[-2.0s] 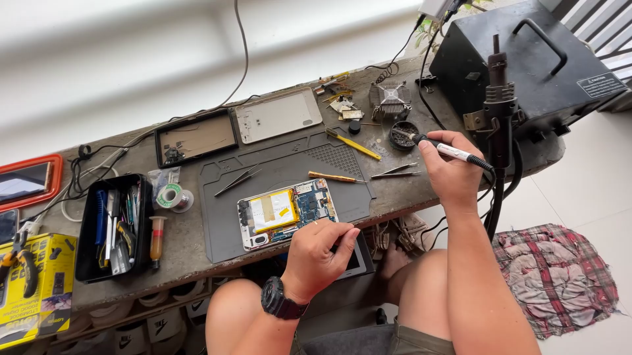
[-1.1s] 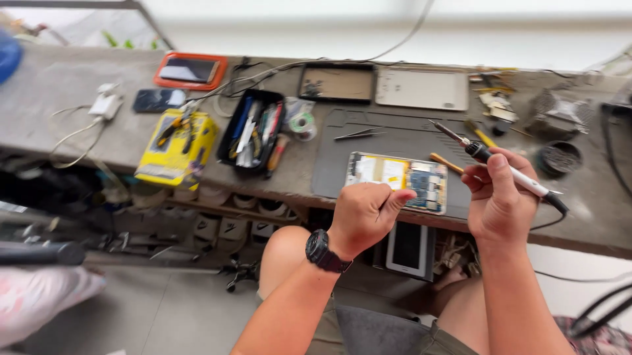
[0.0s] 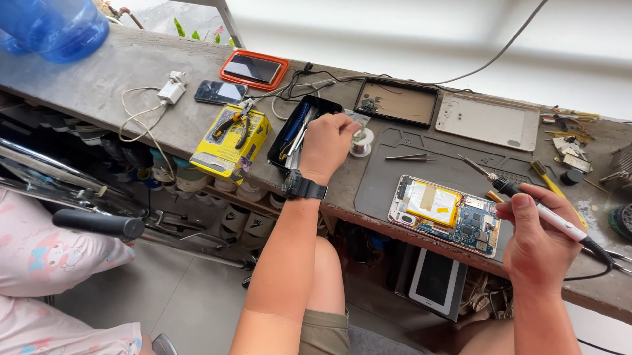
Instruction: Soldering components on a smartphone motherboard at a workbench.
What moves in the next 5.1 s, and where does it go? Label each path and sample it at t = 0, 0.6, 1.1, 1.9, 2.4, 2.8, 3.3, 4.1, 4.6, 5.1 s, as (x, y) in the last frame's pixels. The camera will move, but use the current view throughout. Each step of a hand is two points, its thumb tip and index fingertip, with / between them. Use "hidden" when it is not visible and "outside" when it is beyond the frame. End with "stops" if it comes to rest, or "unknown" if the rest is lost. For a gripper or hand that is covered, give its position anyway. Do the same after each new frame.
white and black soldering iron: (528, 201) (529, 203) (542, 209) (525, 213) (560, 240) (583, 250) (579, 243) (582, 243) (593, 230) (475, 208)
white spool of solder wire: (361, 147) (361, 147) (361, 147) (476, 195) (497, 227) (514, 236) (508, 224) (504, 228) (471, 241) (374, 179)
small green and white reel: (359, 134) (338, 90) (338, 94) (338, 102) stops
left hand: (356, 125)/(352, 131) (333, 87)/(335, 82) (361, 97)/(365, 84) (467, 191)/(460, 184) (479, 203)/(503, 227) (498, 220)/(522, 240) (498, 223)/(493, 219) (486, 214)/(485, 217) (472, 245)/(479, 228) (388, 176)/(373, 165)
right hand: (521, 193)/(522, 190) (523, 193)/(522, 189) (537, 199)/(539, 193) (467, 226)/(510, 202) (516, 236)/(548, 223) (541, 242)/(570, 237) (526, 236)/(557, 229) (529, 240)/(564, 229) (543, 226)/(588, 216) (445, 205)/(461, 197)

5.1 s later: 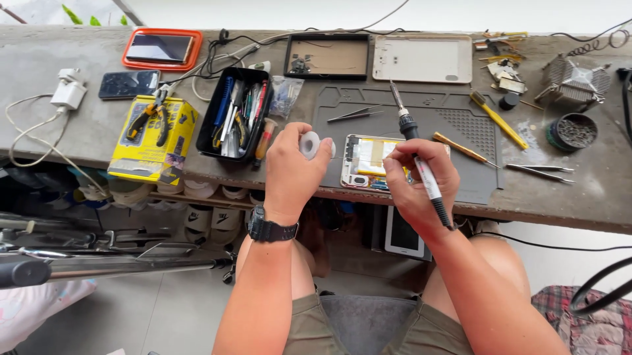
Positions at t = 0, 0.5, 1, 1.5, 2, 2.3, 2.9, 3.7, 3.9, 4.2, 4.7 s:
white and black soldering iron: (417, 155) (388, 155) (393, 151) (425, 127) (413, 129) (460, 129) (467, 138) (460, 141) stops
white spool of solder wire: (313, 147) (299, 144) (290, 135) (292, 145) stops
left hand: (327, 141)/(310, 132) (314, 146)/(296, 128) (310, 130)/(277, 125) (368, 117)/(369, 126) (369, 115)/(367, 125) (363, 109)/(362, 120) (366, 110)/(362, 122) (367, 112)/(363, 126) stops
right hand: (388, 158)/(401, 147) (370, 158)/(367, 151) (375, 151)/(373, 149) (400, 125)/(408, 118) (394, 128)/(394, 126) (453, 126)/(450, 115) (456, 133)/(459, 125) (449, 132)/(452, 130) stops

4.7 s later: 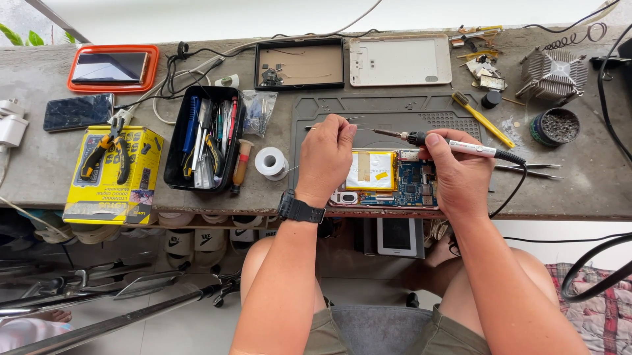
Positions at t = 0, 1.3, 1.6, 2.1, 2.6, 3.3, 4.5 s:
white and black soldering iron: (444, 144) (444, 143) (443, 143) (618, 156) (614, 162) (614, 158) (479, 167)
white spool of solder wire: (271, 163) (271, 163) (271, 163) (271, 163) (271, 163) (287, 157) (291, 155)
left hand: (350, 123)/(347, 137) (350, 122)/(348, 136) (351, 122)/(348, 136) (347, 130)/(342, 137) (361, 129)/(360, 137) (363, 132)/(365, 137) (378, 144)/(381, 128)
right hand: (429, 136)/(431, 133) (429, 134)/(432, 133) (428, 136)/(431, 133) (615, 142)/(612, 145) (603, 151)/(609, 152) (602, 147)/(608, 148) (472, 161)/(475, 153)

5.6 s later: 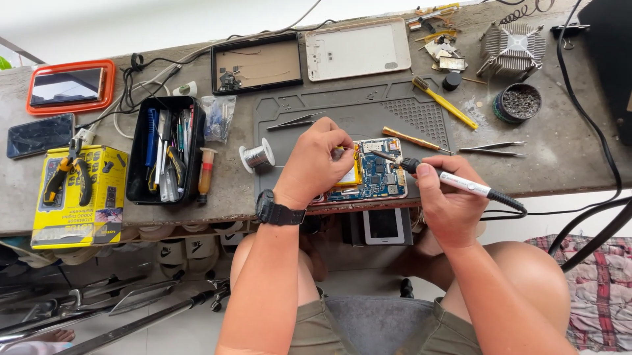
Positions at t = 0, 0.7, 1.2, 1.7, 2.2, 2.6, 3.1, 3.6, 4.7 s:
white and black soldering iron: (434, 174) (425, 180) (420, 183) (417, 183) (405, 194) (405, 196) (405, 196) (407, 194) (427, 194)
right hand: (425, 163)/(429, 162) (415, 167)/(419, 167) (407, 170)/(414, 171) (404, 171)/(412, 171) (390, 181)/(397, 181) (393, 186)/(396, 182) (393, 184)/(394, 180) (395, 180)/(397, 176) (418, 184)/(426, 179)

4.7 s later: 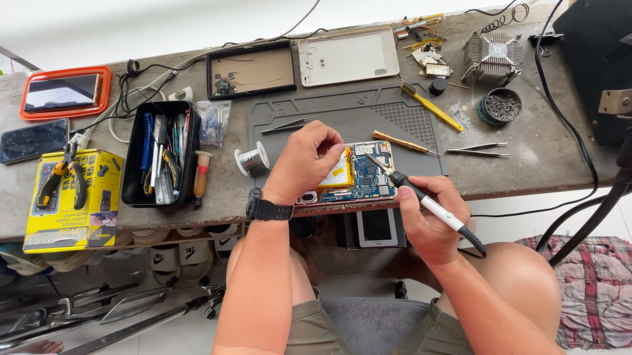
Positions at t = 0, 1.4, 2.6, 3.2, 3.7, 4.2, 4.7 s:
white and black soldering iron: (417, 193) (405, 198) (401, 199) (381, 161) (371, 163) (416, 188) (416, 202)
left hand: (340, 147)/(340, 147) (351, 148)/(348, 150) (348, 141)/(346, 134) (335, 147)/(332, 141) (326, 148)/(328, 149) (342, 145)/(343, 146) (346, 146)/(347, 149)
right hand: (408, 184)/(416, 180) (393, 186)/(403, 183) (386, 187)/(396, 183) (354, 159)/(361, 147) (352, 156)/(355, 154) (398, 175)/(415, 167) (400, 187)/(414, 186)

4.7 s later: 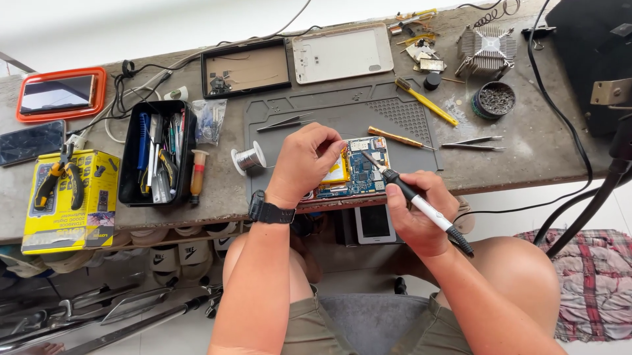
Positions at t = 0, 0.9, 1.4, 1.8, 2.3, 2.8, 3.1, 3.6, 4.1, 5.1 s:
white and black soldering iron: (410, 195) (390, 196) (388, 194) stops
right hand: (394, 180)/(408, 180) (373, 183)/(384, 180) (370, 182)/(381, 179) stops

